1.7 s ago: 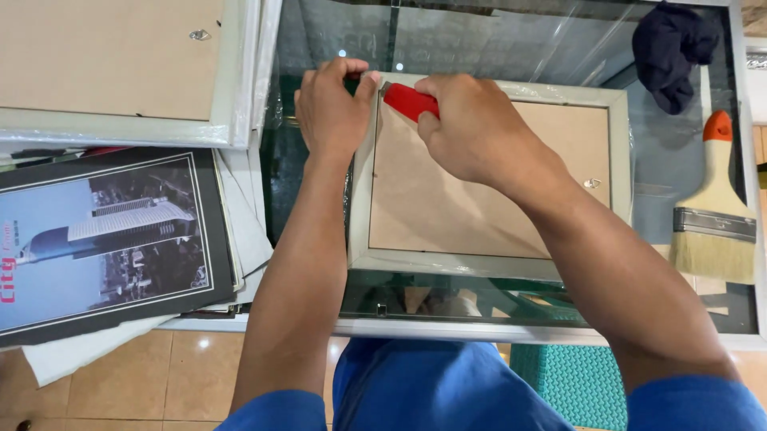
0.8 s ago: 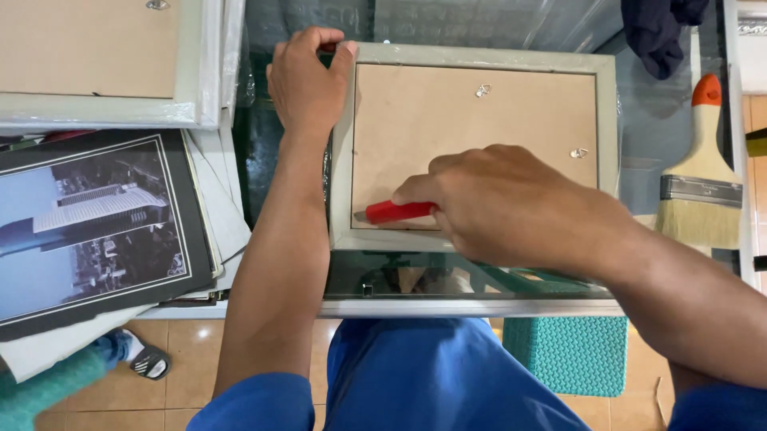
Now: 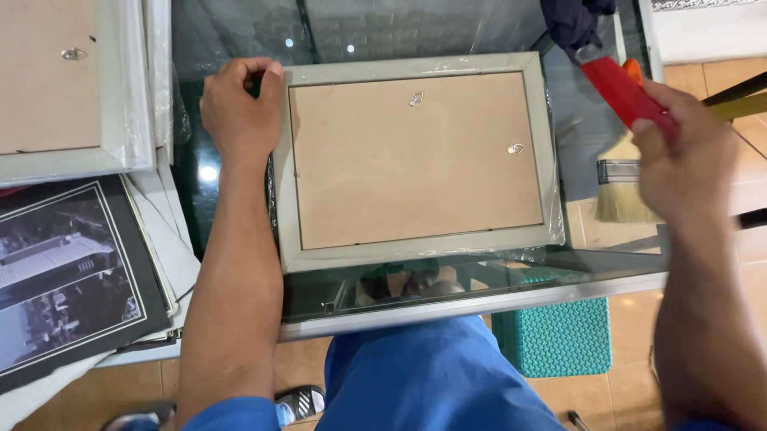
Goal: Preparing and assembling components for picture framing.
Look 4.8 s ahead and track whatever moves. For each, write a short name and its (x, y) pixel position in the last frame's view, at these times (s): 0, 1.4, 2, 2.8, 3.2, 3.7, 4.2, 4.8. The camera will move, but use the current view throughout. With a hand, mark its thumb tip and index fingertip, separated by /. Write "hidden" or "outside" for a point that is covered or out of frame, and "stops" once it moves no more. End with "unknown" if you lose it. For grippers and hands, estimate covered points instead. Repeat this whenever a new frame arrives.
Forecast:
red utility knife: (628, 98) (595, 89) (205, 150) (496, 68) (477, 67) (256, 89) (507, 187) (430, 216)
pale picture frame with glass: (415, 160) (410, 157) (410, 157) (410, 157) (409, 156) (406, 151) (401, 152) (398, 155)
left hand: (275, 72)/(271, 73) (288, 62)/(280, 59) (204, 148)/(212, 146) (471, 56)/(465, 62) (453, 53)/(446, 60) (214, 85)/(206, 99) (478, 185)/(472, 191) (399, 224)/(398, 220)
right hand: (646, 127)/(652, 88) (610, 118)/(613, 103) (462, 107)/(460, 70) (564, 31)/(538, 15) (562, 29)/(537, 13) (554, 28)/(529, 12) (555, 30)/(527, 16) (537, 30)/(514, 20)

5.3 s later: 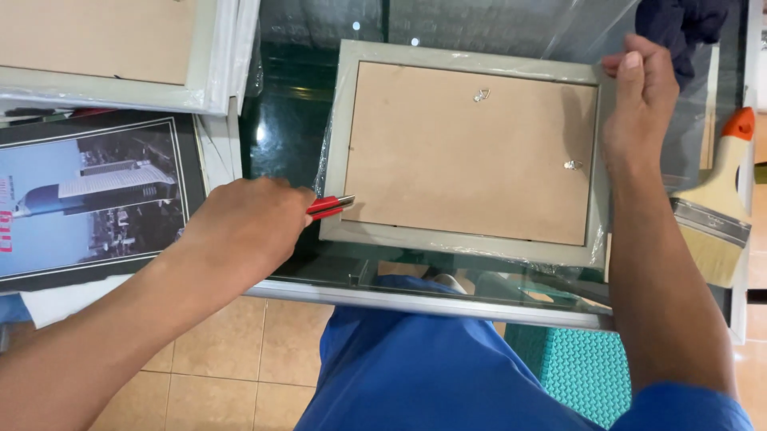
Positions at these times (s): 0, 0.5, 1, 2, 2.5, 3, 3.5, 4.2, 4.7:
red utility knife: (318, 210) (353, 74) (351, 145) (551, 141) (513, 193) (274, 161) (282, 167) stops
pale picture frame with glass: (470, 153) (468, 148) (468, 155) (477, 154) (467, 159) (462, 159) (476, 164) (485, 167) (481, 172)
city skyscraper print: (81, 199) (81, 199) (81, 199) (81, 199) (81, 199) (81, 199) (83, 207) (81, 178) (81, 178)
left hand: (302, 221)/(284, 225) (321, 95)/(317, 96) (326, 161)/(310, 172) (555, 110)/(559, 111) (507, 205)/(489, 212) (275, 169)/(259, 153) (13, 259)/outside (400, 78)/(399, 49) (415, 83)/(414, 79)
right hand: (631, 59)/(625, 41) (609, 63)/(612, 50) (596, 75)/(602, 55) (684, 60)/(625, 45) (597, 78)/(608, 50) (563, 99)/(573, 68) (572, 101)/(583, 71) (573, 110)/(587, 71) (565, 92)/(570, 93)

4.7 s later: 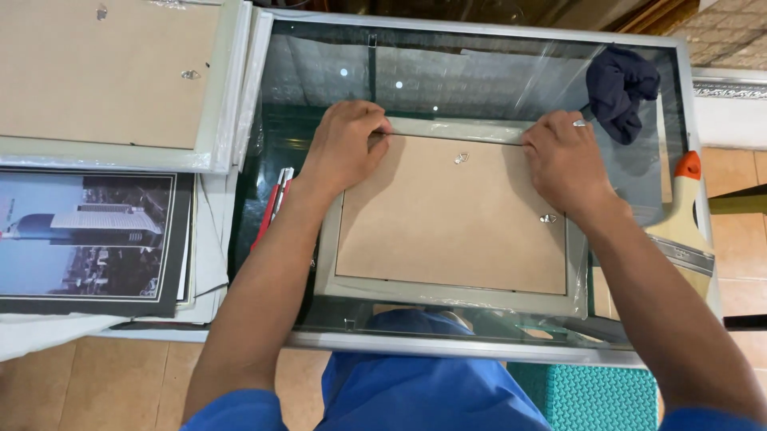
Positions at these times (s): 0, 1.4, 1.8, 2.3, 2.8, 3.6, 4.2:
left hand: (388, 139)/(386, 136) (339, 201)/(334, 203) (342, 205)/(326, 213) (339, 205)/(326, 216) (337, 207)/(338, 222) (379, 276)/(370, 287) (365, 289)/(368, 294)
right hand: (522, 142)/(527, 142) (559, 208)/(570, 212) (555, 205)/(573, 215) (574, 208)/(570, 213) (571, 210)/(572, 218) (514, 289)/(515, 292) (516, 293)/(516, 292)

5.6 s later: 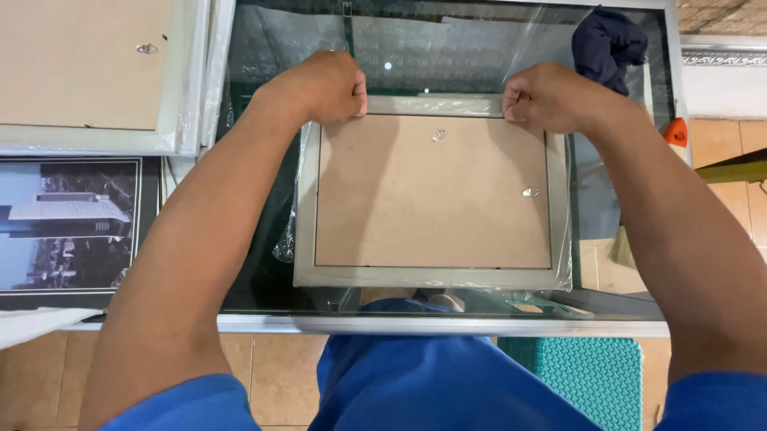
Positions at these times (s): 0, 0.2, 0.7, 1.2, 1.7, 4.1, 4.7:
pale picture frame with glass: (433, 192) (435, 193) (437, 195) (437, 195) (434, 194) (441, 208) (438, 208)
brown backing board with metal hangers: (433, 192) (433, 192) (433, 192) (433, 192) (433, 192) hidden (426, 62)
left hand: (354, 106)/(351, 114) (324, 125)/(319, 129) (317, 198)/(309, 206) (358, 267)/(357, 273) (322, 114)/(322, 97) (349, 126)/(333, 97) (346, 128)/(336, 99)
right hand: (516, 115)/(511, 115) (541, 147)/(549, 149) (551, 199)/(557, 204) (510, 281)/(514, 282) (471, 149)/(465, 142) unknown

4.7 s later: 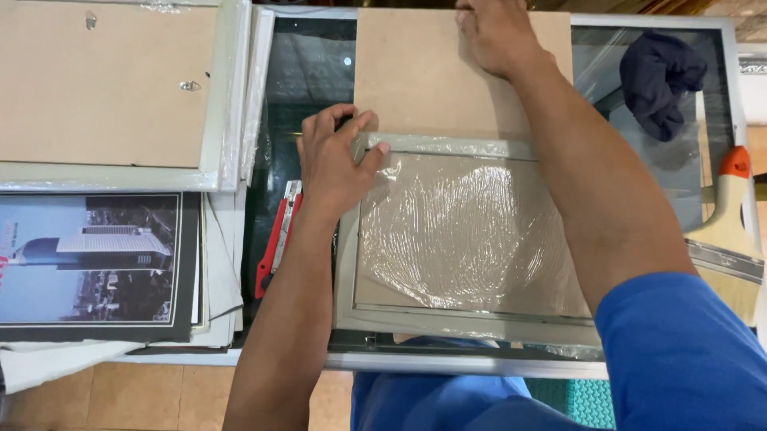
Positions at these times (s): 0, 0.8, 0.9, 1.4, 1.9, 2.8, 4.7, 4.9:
clear plastic film: (465, 232) (466, 216) (474, 203) (472, 65) stops
left hand: (381, 150)/(372, 121) (382, 140)/(369, 116) (376, 133)/(367, 113) (386, 141)/(382, 118) (387, 142)/(371, 112) (379, 147)/(368, 115) (375, 132)/(369, 118) (369, 130)/(363, 117)
right hand: (466, 15)/(464, 19) (500, 212)/(488, 204) (510, 158)/(495, 153) (549, 160)/(553, 125) (541, 145)/(574, 116) (600, 161)/(592, 147) (524, 407)/(521, 409) (520, 350)/(524, 349)

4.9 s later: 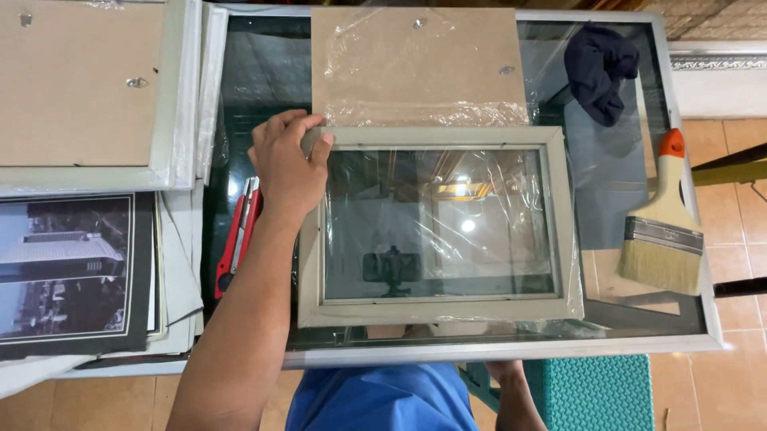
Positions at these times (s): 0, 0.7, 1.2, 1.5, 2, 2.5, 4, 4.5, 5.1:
wide paintbrush with orange tip: (666, 215) (666, 215) (666, 215) (659, 219) (436, 182) (610, 161) (599, 135) (428, 228) (407, 231)
left hand: (328, 133)/(322, 120) (331, 132)/(326, 122) (346, 149)/(323, 131) (343, 148)/(322, 132) (341, 143)/(323, 131) (331, 137)/(326, 130) (346, 143)/(321, 102) (423, 246)/(414, 221) (402, 253)/(409, 209)
right hand: (500, 346)/(504, 345) (644, 366)/(657, 381) (672, 228)/(724, 203) (620, 223)/(683, 198) (421, 227)/(443, 164) (593, 167)/(599, 116) (599, 139)/(614, 117) (509, 191)/(508, 162) (532, 150)/(525, 126)

